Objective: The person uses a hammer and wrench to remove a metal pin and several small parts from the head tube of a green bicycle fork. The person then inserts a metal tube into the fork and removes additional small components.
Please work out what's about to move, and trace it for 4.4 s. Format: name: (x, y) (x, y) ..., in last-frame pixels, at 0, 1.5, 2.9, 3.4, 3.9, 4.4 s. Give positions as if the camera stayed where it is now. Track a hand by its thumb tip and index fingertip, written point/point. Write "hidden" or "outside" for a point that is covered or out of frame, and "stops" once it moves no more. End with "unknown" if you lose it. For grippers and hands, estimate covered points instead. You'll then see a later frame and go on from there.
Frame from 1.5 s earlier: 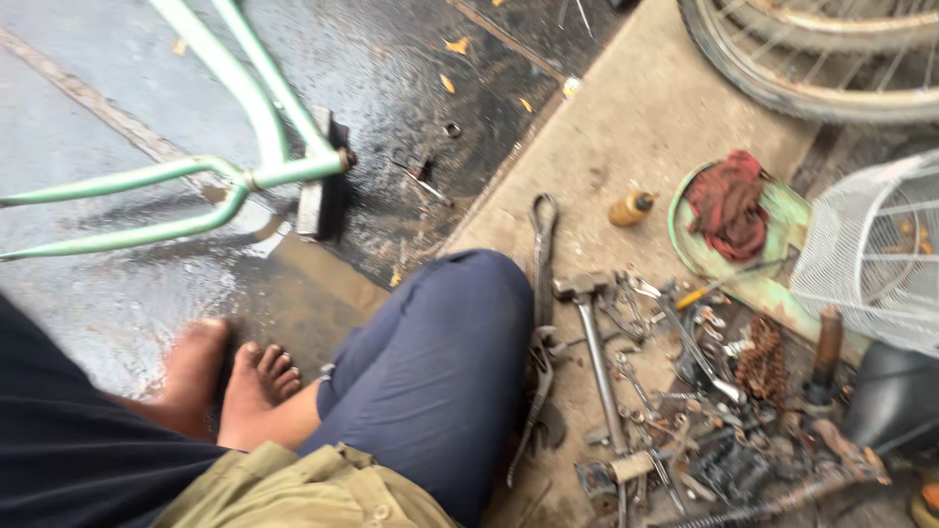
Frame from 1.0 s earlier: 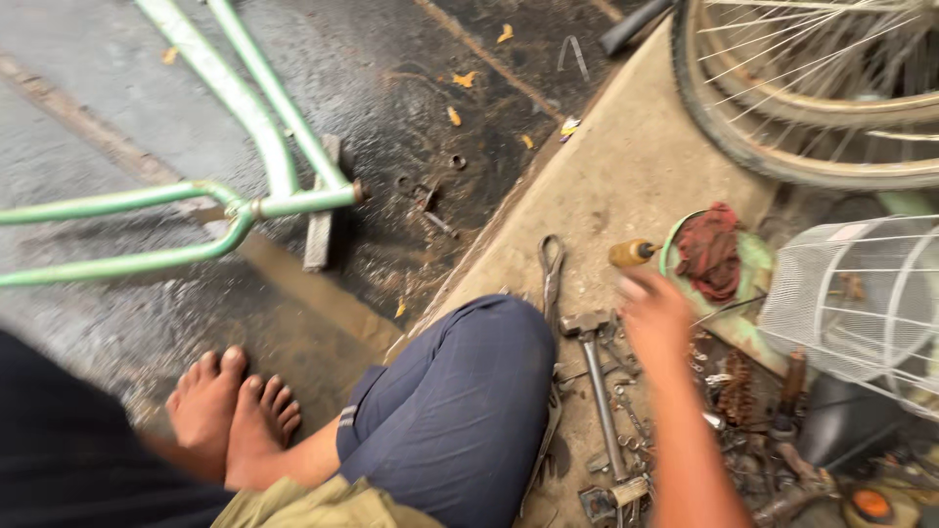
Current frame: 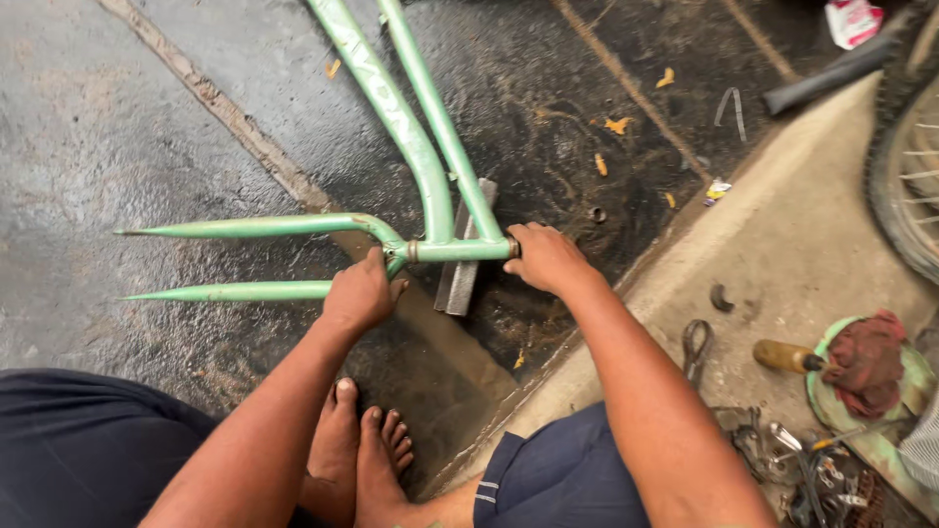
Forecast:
green bicycle fork: (308, 257) (283, 264) (296, 266) stops
left hand: (402, 283)/(376, 263) (416, 260)/(377, 262) stops
right hand: (507, 266)/(512, 228) (509, 238)/(506, 259) (506, 273)/(503, 261) (514, 272)/(512, 237) (510, 268)/(511, 234) (508, 264)/(509, 240)

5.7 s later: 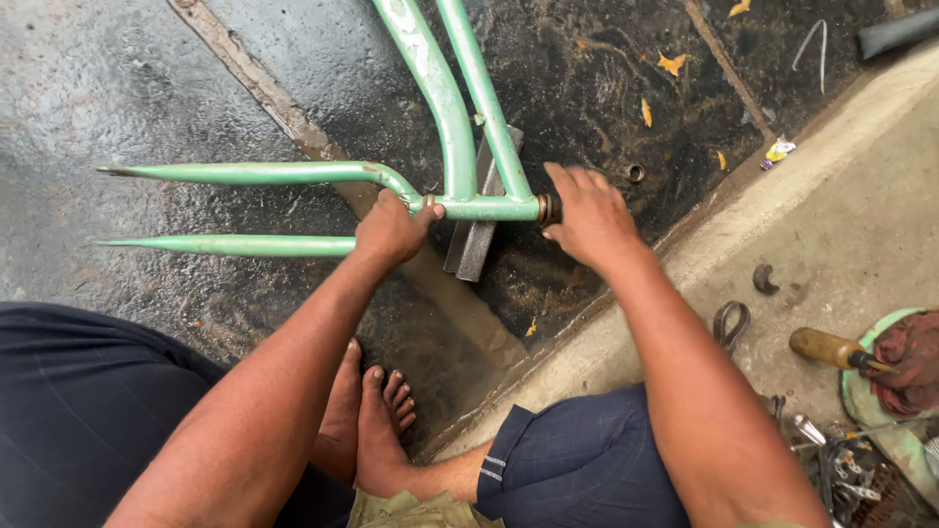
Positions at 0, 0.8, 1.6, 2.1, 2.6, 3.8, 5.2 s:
left hand: (439, 206)/(391, 203) (435, 205)/(392, 204) (437, 208)/(402, 204) (435, 209)/(402, 207) (441, 207)/(404, 207) (442, 217)/(406, 219) (448, 207)/(401, 205)
right hand: (545, 230)/(552, 174) (541, 229)/(542, 193) (544, 234)/(546, 207) (545, 230)/(546, 196) (543, 220)/(550, 197) stops

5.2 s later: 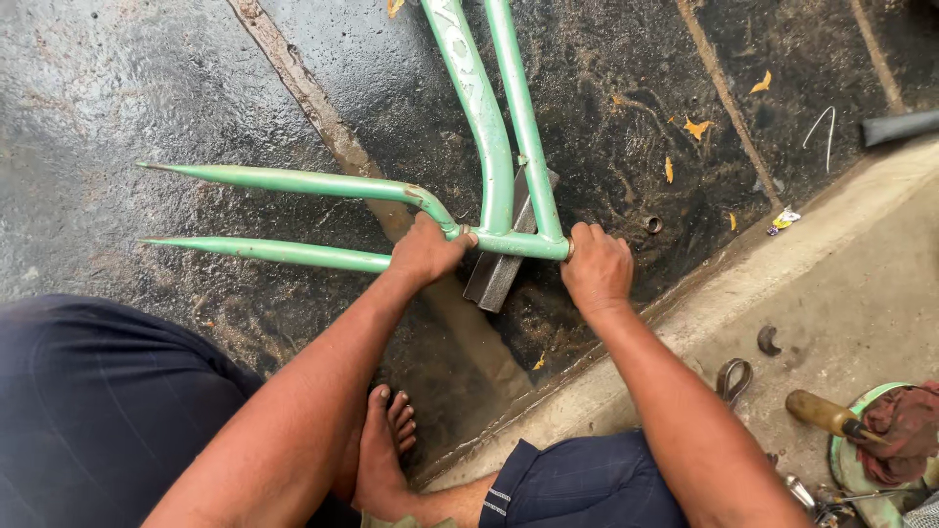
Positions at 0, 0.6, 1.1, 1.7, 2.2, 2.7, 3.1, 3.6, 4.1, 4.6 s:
right hand: (568, 253)/(576, 243) (576, 266)/(578, 242) (577, 275)/(579, 243) (577, 274)/(580, 235) (571, 253)/(585, 241) (584, 235)/(574, 250) (597, 241)/(588, 239) (593, 236)/(586, 242) (586, 241)/(577, 247) (580, 240)/(571, 247)

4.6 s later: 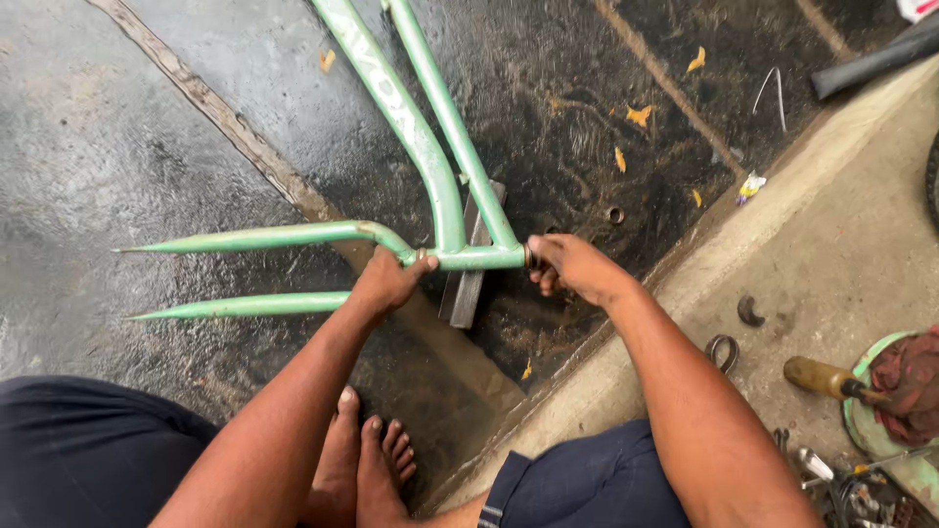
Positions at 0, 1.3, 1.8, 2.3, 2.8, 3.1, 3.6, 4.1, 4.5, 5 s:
threaded headset bearing race: (531, 257) (539, 266) (540, 263) (540, 268) (536, 262) (536, 264) (536, 262) (596, 263) (784, 310) (755, 315)
left hand: (431, 269)/(395, 260) (433, 271)/(393, 269) (435, 269)/(393, 271) (435, 268)/(394, 268) (436, 266)/(389, 266) (436, 266)/(392, 268) (434, 266)/(398, 281) (429, 264)/(403, 279) (436, 264)/(410, 283) (441, 265)/(419, 283)
right hand: (532, 251)/(528, 259) (543, 239)/(539, 238) (551, 227)/(548, 229) (547, 242)/(543, 252) (541, 258)/(535, 250) (532, 267)/(526, 253) (532, 268)/(528, 248) (590, 268)/(591, 248) (770, 309)/(783, 298) (743, 325)/(769, 317)

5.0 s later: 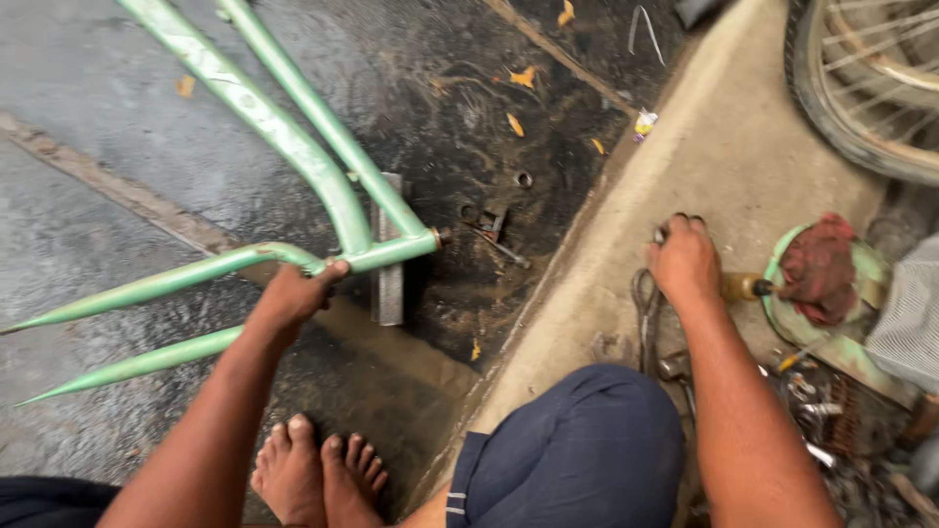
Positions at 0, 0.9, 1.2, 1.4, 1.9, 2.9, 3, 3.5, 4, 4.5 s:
threaded headset bearing race: (660, 235) (683, 232) stops
rusty metal bracket with ring: (486, 220) (502, 207) (511, 223) (517, 235) (530, 215) (546, 200) (541, 203) (526, 218) stops
left hand: (347, 267)/(333, 290) (344, 272)/(321, 288) (346, 273)/(323, 289) (345, 272)/(322, 289) (346, 272)/(322, 295) stops
right hand: (651, 248)/(671, 234) (512, 223)/(511, 223) (526, 228)/(527, 221) (520, 226)/(519, 230) (534, 221)/(528, 212) (560, 213)/(562, 206) (555, 215)/(564, 211) (573, 214)/(566, 197) (467, 242)/(464, 233) (465, 229)/(465, 223)

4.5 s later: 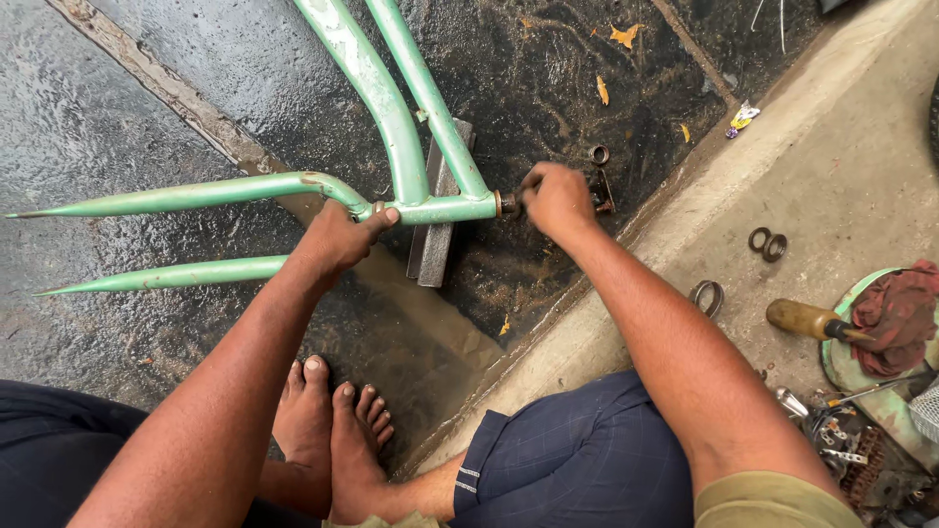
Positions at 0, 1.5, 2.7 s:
right hand: (531, 192)/(532, 185) (573, 173)/(576, 173) (585, 160)/(588, 161)

